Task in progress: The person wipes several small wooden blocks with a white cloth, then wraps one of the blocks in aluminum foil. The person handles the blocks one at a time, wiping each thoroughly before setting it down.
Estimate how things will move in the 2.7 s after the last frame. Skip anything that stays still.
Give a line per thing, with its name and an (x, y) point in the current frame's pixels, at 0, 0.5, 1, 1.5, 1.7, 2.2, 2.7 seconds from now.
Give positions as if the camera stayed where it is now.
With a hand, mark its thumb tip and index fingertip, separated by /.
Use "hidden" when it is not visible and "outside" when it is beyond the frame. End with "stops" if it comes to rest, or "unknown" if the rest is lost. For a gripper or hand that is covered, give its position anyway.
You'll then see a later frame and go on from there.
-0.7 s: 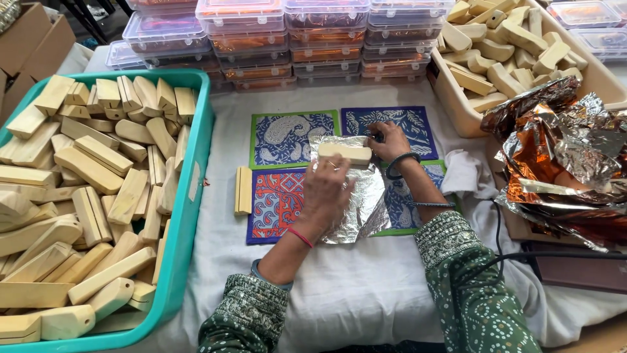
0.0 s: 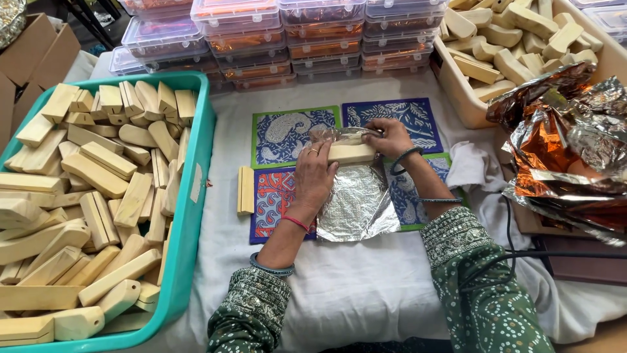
left hand: (338, 165)/(328, 141) (341, 168)/(330, 124) (333, 166)/(342, 154) (330, 165)/(338, 156) (331, 165)/(331, 166) (342, 165)/(335, 139) (336, 171)/(335, 147)
right hand: (363, 138)/(365, 127) (370, 159)/(366, 153) (378, 165)/(372, 161) (364, 161)/(368, 149) (365, 164)/(367, 150) stops

